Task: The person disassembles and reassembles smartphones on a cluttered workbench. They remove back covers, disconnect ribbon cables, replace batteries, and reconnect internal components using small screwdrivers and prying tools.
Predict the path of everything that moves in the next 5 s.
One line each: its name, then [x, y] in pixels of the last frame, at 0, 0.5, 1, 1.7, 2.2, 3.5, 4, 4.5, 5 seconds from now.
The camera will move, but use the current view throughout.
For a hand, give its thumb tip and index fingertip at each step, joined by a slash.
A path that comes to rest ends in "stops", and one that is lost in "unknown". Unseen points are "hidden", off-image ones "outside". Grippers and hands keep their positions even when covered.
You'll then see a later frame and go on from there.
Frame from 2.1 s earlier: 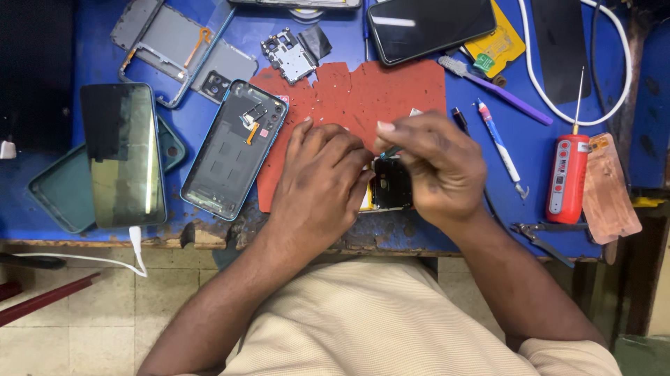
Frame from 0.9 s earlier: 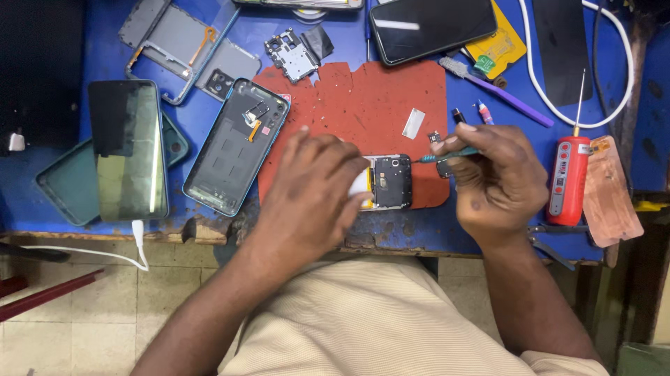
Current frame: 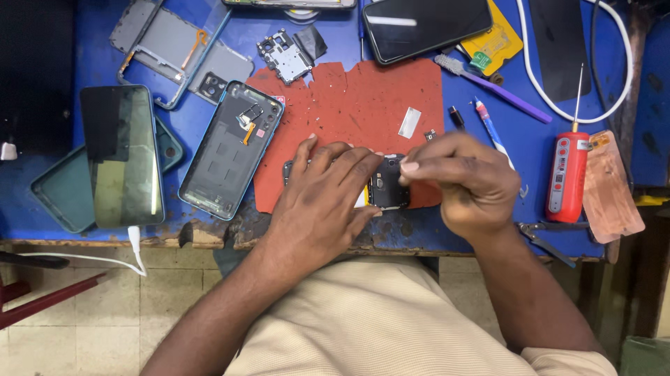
small teal screwdriver: [409, 169] [407, 169] [405, 169] hidden hidden [489, 188] [449, 195] [446, 165] [454, 146]
black plastic motherboard cover: [389, 183] [389, 183] [389, 183] [384, 184] hidden [370, 181] [209, 158] [223, 151] [220, 154]
left hand: [374, 213]/[377, 156] [375, 212]/[376, 154] [378, 210]/[378, 154] [366, 224]/[358, 150] [356, 220]/[342, 154] [368, 213]/[357, 145] [237, 178]/[183, 133] [245, 179]/[215, 137] [344, 210]/[340, 139]
right hand: [413, 169]/[406, 168] [423, 160]/[410, 152] [418, 167]/[406, 158] [413, 204]/[382, 187] [395, 212]/[347, 196] [441, 182]/[461, 161] [424, 182]/[431, 163] [443, 168]/[445, 145] [460, 150]/[455, 131]

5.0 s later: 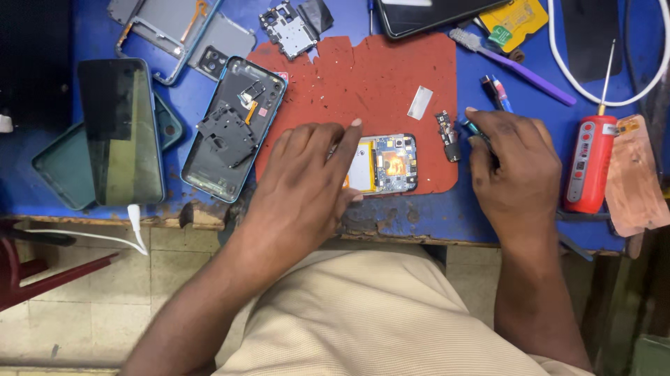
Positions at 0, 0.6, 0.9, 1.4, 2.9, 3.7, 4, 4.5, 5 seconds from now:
opened smartphone with exposed battery: [358, 165] [376, 164] [367, 166] [374, 168] [369, 179] stops
small teal screwdriver: [475, 132] [492, 143] stops
left hand: [356, 198]/[354, 124] [379, 185]/[376, 133] [373, 178]/[368, 129] [373, 183]/[371, 144] [360, 177]/[370, 148] [356, 165]/[360, 131] [356, 164]/[348, 110] [361, 167]/[352, 120] [360, 169]/[353, 125]
right hand: [477, 139]/[474, 119] [447, 168]/[460, 158] [401, 174]/[401, 161] [382, 174]/[377, 154] [386, 190]/[373, 175] [404, 172]/[404, 163] stops

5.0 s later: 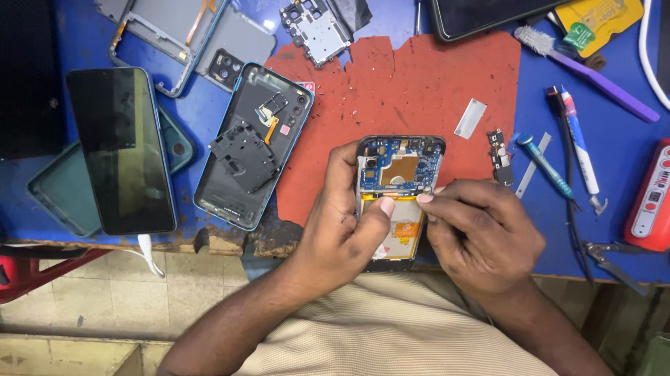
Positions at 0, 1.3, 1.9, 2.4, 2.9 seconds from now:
opened smartphone with exposed battery: [396, 202] [396, 206] [384, 205] [391, 211] [343, 213]
purple toothbrush: [587, 74] [587, 74] [587, 74] [618, 55] hidden
left hand: [385, 203]/[378, 150] [381, 204]/[380, 157] [374, 200]/[376, 154] [377, 204]/[379, 157] [326, 201]/[324, 133]
right hand: [432, 205]/[431, 198] [413, 216]/[402, 209] [606, 150]/[606, 140] [635, 92]/[651, 56] unknown

